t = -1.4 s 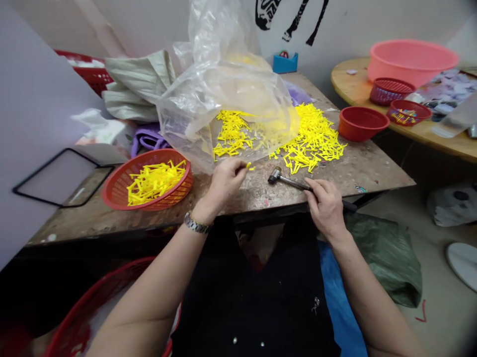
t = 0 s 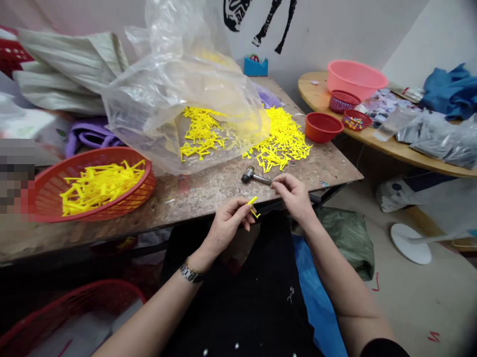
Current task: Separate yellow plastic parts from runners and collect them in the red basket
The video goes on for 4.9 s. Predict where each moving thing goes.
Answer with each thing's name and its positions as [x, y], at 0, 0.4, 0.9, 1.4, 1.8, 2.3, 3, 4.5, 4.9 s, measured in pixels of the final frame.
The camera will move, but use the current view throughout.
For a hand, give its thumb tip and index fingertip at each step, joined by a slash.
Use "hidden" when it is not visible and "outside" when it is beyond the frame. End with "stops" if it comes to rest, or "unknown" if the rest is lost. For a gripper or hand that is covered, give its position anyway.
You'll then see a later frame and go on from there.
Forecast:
bent yellow plastic part: [253, 205] [251, 208] [248, 210] [251, 210] [250, 208] [251, 211] [257, 216] [256, 221] [255, 221]
bent yellow plastic part: hidden hidden [293, 166] [299, 165] [276, 187] [260, 203] [261, 210] stops
left hand: [252, 206]/[253, 209] [251, 208]/[251, 212] [249, 209]/[248, 215] [252, 209]/[251, 214] [252, 206]/[251, 209] [253, 208]/[252, 209] [257, 213]/[257, 216] [257, 218]/[259, 221] [257, 217]/[257, 222]
right hand: [274, 183]/[273, 187] [282, 169]/[287, 162] [290, 170]/[288, 160] [301, 171]/[295, 161] [279, 193]/[273, 186] [265, 211]/[255, 200] [265, 218]/[255, 206] [270, 221]/[257, 210] [268, 223]/[256, 211]

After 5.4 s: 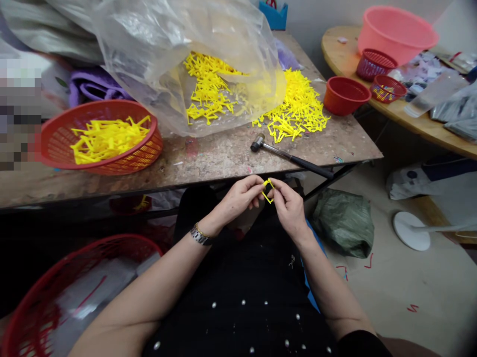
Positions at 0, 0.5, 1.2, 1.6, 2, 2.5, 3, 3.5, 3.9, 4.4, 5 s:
small hammer with black handle: [290, 158] [290, 158] [290, 158] [290, 158] [290, 158] [290, 158] [290, 158] [290, 158] [290, 158] [286, 155] [274, 160]
bent yellow plastic part: [265, 189] [267, 191] [264, 192] [265, 191] [265, 192] [264, 193] [265, 191] [267, 181] [252, 163] [240, 148] [240, 149]
bent yellow plastic part: [271, 183] [272, 186] [273, 186] [273, 187] [272, 185] [271, 186] [273, 187] [276, 183] [260, 162] [243, 149] [243, 151]
left hand: [268, 187]/[265, 192] [272, 188]/[268, 194] [267, 189]/[266, 196] [267, 189]/[266, 197] [266, 189]/[266, 197] [265, 188]/[263, 198] [267, 188]/[266, 197] [265, 188]/[266, 195] [247, 167]/[247, 174] [235, 149]/[235, 155] [236, 148]/[236, 153]
right hand: [276, 191]/[266, 180] [276, 194]/[267, 182] [279, 195]/[268, 182] [279, 195]/[268, 182] [278, 195]/[266, 181] [277, 198]/[265, 182] [276, 193]/[268, 189] [274, 188]/[271, 187] [290, 172]/[285, 167] [291, 161]/[289, 160] [280, 166]/[273, 163]

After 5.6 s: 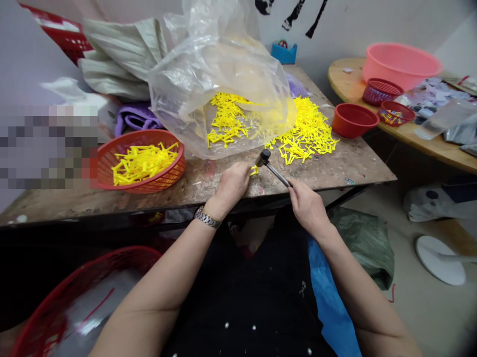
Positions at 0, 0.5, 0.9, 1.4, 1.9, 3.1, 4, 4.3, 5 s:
left hand: [248, 171]/[250, 174] [247, 170]/[249, 175] [247, 171]/[249, 175] [248, 171]/[250, 175] [243, 171]/[246, 175] [240, 174]/[245, 174] stops
right hand: [290, 188]/[284, 181] [290, 188]/[283, 177] [290, 187]/[283, 176] [291, 187]/[286, 175] [293, 185]/[290, 179] stops

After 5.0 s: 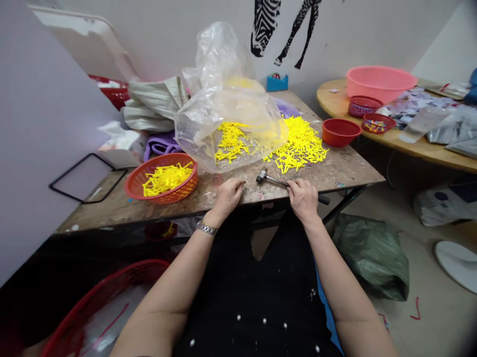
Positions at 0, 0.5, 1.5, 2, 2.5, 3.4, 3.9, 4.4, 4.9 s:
bent yellow plastic part: hidden hidden hidden hidden hidden hidden [239, 155] [275, 198] [277, 193]
left hand: [242, 185]/[246, 184] [230, 161]/[233, 160] [231, 157]/[232, 157] [236, 152]/[237, 155] [237, 160]/[238, 161] [232, 154]/[234, 155] [242, 154]/[239, 156] [276, 196]/[277, 201] [278, 195]/[278, 196]
right hand: [289, 188]/[288, 183] [288, 189]/[287, 183] [288, 188]/[287, 182] [288, 188]/[287, 182] [289, 188]/[287, 182] [290, 187]/[287, 182] [291, 184]/[287, 178] [277, 191]/[272, 193] [282, 185]/[281, 189]

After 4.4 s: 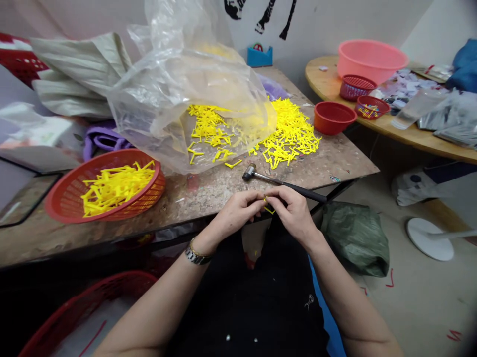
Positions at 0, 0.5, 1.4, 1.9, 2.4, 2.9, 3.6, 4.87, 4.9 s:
bent yellow plastic part: [267, 204] [269, 199] [263, 201] [261, 197] [267, 199] [270, 207] [272, 212] stops
bent yellow plastic part: hidden hidden [291, 156] [291, 165] [277, 189] [278, 204] [278, 212] stops
left hand: [268, 202]/[269, 208] [270, 202]/[271, 201] [266, 199]/[267, 201] [263, 195]/[262, 198] [270, 196]/[270, 196] [276, 206]/[275, 206] [277, 211]/[276, 213] stops
right hand: [269, 197]/[263, 199] [275, 189]/[274, 193] [288, 162]/[291, 163] [299, 167]/[294, 170] [288, 192]/[286, 200] [284, 209]/[282, 215] [285, 214]/[276, 216] [281, 218]/[278, 209] [282, 217]/[278, 208]

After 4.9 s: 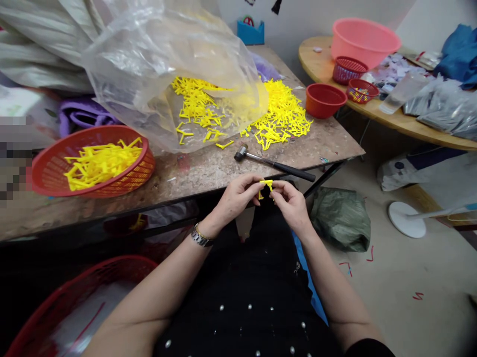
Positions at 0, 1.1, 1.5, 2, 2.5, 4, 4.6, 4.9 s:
bent yellow plastic part: [262, 186] [261, 184] [262, 185] [264, 185] [266, 188] [240, 162] [229, 148] [234, 149]
bent yellow plastic part: [271, 186] [272, 183] [272, 182] [274, 184] [273, 186] [250, 163] [232, 157] [236, 157]
left hand: [267, 184]/[267, 186] [263, 183]/[265, 186] [264, 184]/[266, 187] [264, 186]/[266, 188] [265, 189]/[267, 193] [238, 168]/[240, 173] [224, 152]/[225, 157] [228, 151]/[229, 157]
right hand: [272, 193]/[268, 185] [274, 188]/[267, 180] [275, 188]/[267, 180] [276, 189]/[269, 181] [276, 193]/[268, 185] [281, 169]/[277, 164] [281, 169]/[276, 166] [282, 172]/[275, 169]

